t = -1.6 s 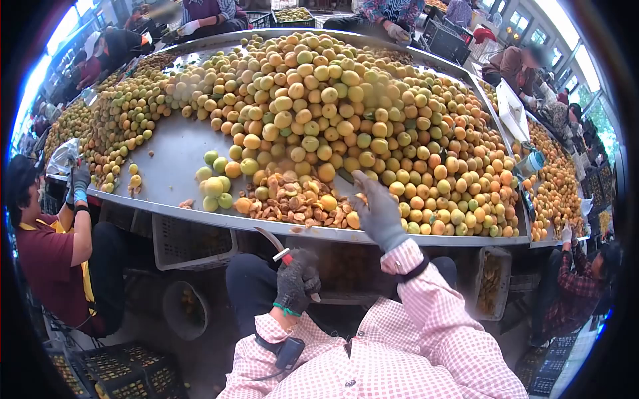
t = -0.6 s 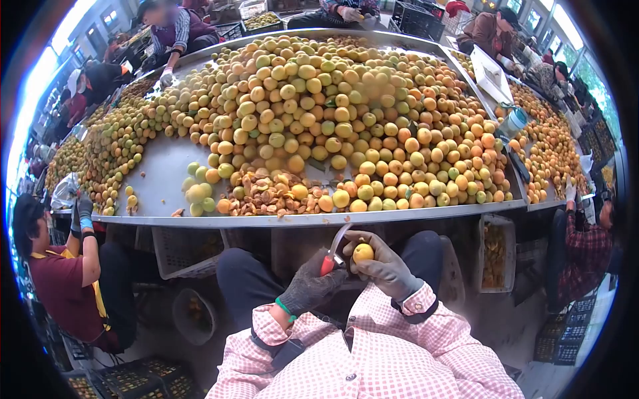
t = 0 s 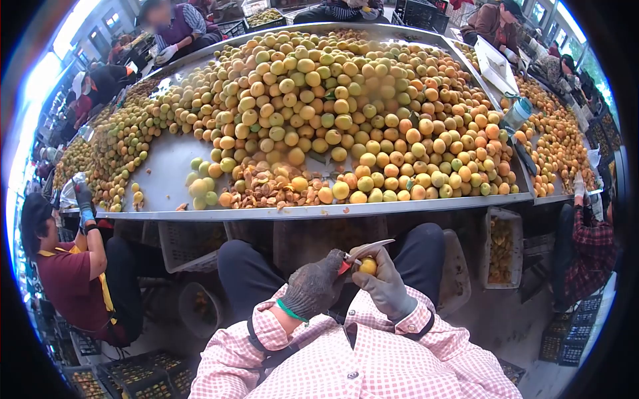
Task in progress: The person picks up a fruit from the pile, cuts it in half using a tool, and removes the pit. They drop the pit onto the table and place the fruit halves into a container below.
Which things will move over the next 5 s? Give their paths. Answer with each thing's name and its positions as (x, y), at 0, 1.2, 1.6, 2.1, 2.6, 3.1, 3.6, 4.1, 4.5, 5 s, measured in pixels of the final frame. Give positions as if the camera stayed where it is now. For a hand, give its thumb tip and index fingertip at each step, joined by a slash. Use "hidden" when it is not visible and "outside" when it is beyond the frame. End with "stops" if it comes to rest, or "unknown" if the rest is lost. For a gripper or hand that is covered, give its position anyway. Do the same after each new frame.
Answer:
red-handled curved knife: (352, 256) (347, 255) (349, 276) (351, 258) (352, 257) (346, 251) (354, 262) (353, 265) (359, 249) (354, 247)
yellow apricot: (367, 266) (393, 252) (387, 265) (376, 249) (381, 246) (389, 249) (385, 253) (386, 254) (381, 244) (376, 239)
left hand: (344, 275)/(343, 260) (353, 275)/(348, 262) (344, 282)/(348, 266) (341, 268)/(345, 251) (346, 268)/(347, 256) (355, 271)/(350, 261) (348, 270)/(351, 257) (343, 273)/(347, 254) (351, 256)/(354, 243) (344, 258)/(347, 243)
right hand: (354, 275)/(355, 252) (382, 267)/(386, 234) (377, 284)/(380, 253) (373, 253)/(373, 230) (394, 240)/(371, 228) (374, 255)/(376, 235) (373, 266)/(375, 237) (368, 264)/(375, 238) (365, 248)/(373, 227) (391, 234)/(366, 226)

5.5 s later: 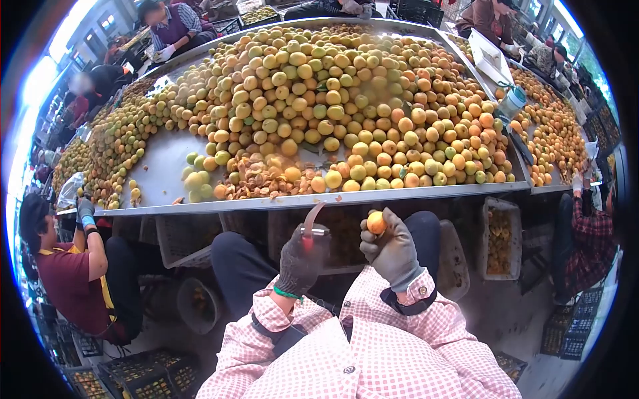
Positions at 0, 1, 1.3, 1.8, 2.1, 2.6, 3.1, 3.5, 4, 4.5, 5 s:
red-handled curved knife: (309, 228) (355, 251) (331, 235) (342, 247) (330, 223) (306, 210) (242, 215) (261, 215) (282, 215) (332, 245) (337, 256)
yellow apricot: (376, 222) (363, 240) (358, 248) (368, 248) (356, 240) (367, 237) hidden hidden hidden hidden hidden
orange apricot: (341, 170) (341, 170) (341, 170) (341, 170) (341, 170) (341, 170) (341, 170) (345, 176) (350, 185) (361, 243) (365, 247)
left hand: (323, 244)/(321, 230) (373, 265)/(372, 233) (355, 254)/(356, 232) (371, 263)/(368, 233) (358, 242)/(358, 224) (321, 220)/(319, 208) (253, 219)/(277, 215) (271, 219)/(287, 220) (298, 226)/(302, 220) (337, 257)/(331, 245) (328, 266)/(333, 246)
right hand: (391, 209)/(373, 214) (359, 237)/(360, 236) (379, 223)/(366, 233) (385, 233)/(371, 237) (367, 226)/(364, 232) (372, 223)/(360, 220) (354, 222)/(350, 213) (340, 173)/(332, 161) (349, 195)/(343, 172) (349, 255)/(351, 223) (352, 259)/(352, 233)

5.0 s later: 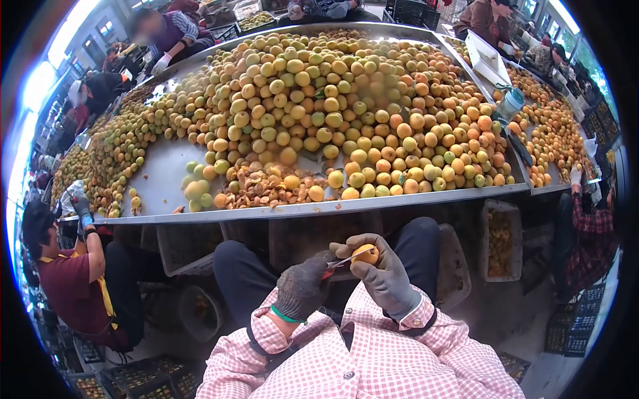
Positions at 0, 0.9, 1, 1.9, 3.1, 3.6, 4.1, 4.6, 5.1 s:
red-handled curved knife: (337, 264) (324, 263) (311, 254) (348, 263) (327, 246) (351, 246) (341, 250) (309, 227) (298, 232)
orange apricot: (365, 255) (387, 217) (371, 228) (384, 249) (384, 230) (363, 260) (364, 255) (368, 246) (354, 246)
left hand: (329, 275)/(334, 255) (338, 269)/(336, 257) (331, 263)/(328, 251) (341, 272)/(346, 253) (340, 258)/(335, 247) (368, 269)/(348, 228) (367, 265)/(362, 238) (318, 234)/(349, 226) (310, 235)/(316, 230)
right hand: (353, 268)/(351, 242) (391, 226)/(381, 197) (383, 236)/(372, 207) (362, 262)/(373, 237) (403, 216)/(383, 218) (364, 245)/(357, 245) (378, 244)/(366, 248) (377, 225)/(356, 236) (356, 234)/(345, 232)

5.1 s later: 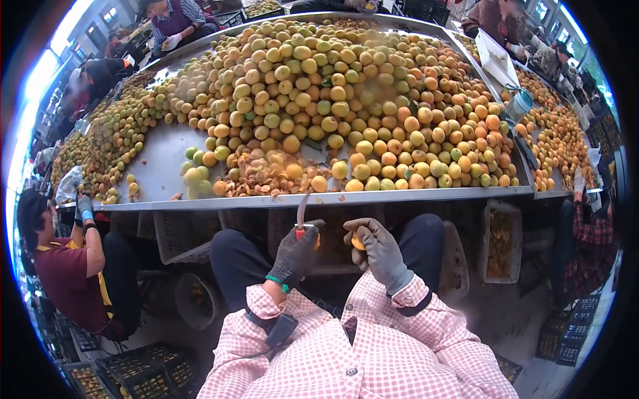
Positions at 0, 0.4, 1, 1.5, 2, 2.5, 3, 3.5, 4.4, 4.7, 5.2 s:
red-handled curved knife: (300, 223) (298, 221) (271, 216) (285, 212) (319, 232) (331, 254) (347, 262) (354, 263) (348, 264) (347, 272) (353, 255)
orange apricot: (357, 240) (338, 230) hidden hidden hidden hidden hidden hidden hidden hidden hidden
yellow apricot: (294, 172) (294, 172) (294, 172) (299, 165) (343, 230) (373, 241) (368, 265) (370, 268) (395, 250) (386, 258) (384, 247)
left hand: (313, 227)/(318, 222) (307, 227)/(309, 228) (283, 220)/(287, 214) (299, 220)/(298, 217) (319, 238)/(311, 227) (331, 264)/(324, 252) (344, 273)/(343, 256) (354, 278)/(351, 261) (353, 278)/(350, 261) (345, 279)/(349, 266) (349, 261)/(353, 243)
right hand: (361, 229)/(349, 226) (339, 210)/(328, 214) (293, 181)/(289, 173) (300, 167)/(296, 156) (343, 227)/(338, 215) (386, 243)/(369, 220) (367, 280)/(358, 246) (368, 277)/(358, 252) (392, 260)/(394, 231) (385, 273)/(381, 236) (383, 260)/(382, 226)

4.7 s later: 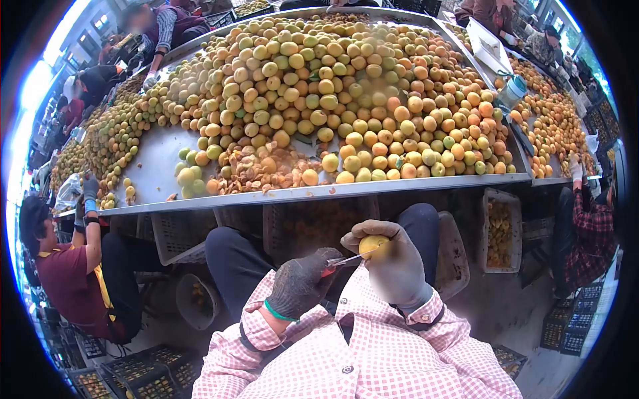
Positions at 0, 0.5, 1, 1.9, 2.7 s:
red-handled curved knife: (336, 264) (342, 247) (343, 235) (340, 243) (342, 256)
yellow apricot: (374, 248) (370, 237) (367, 217) (379, 232) (375, 243)
left hand: (335, 271)/(338, 258) (338, 253)/(342, 235) (346, 243)/(344, 233) (345, 256)/(342, 246) (336, 257)/(343, 241)
right hand: (372, 264)/(368, 226) (368, 250)/(367, 216) (387, 217)/(362, 195) (364, 245)/(371, 216) (359, 259)/(360, 228)

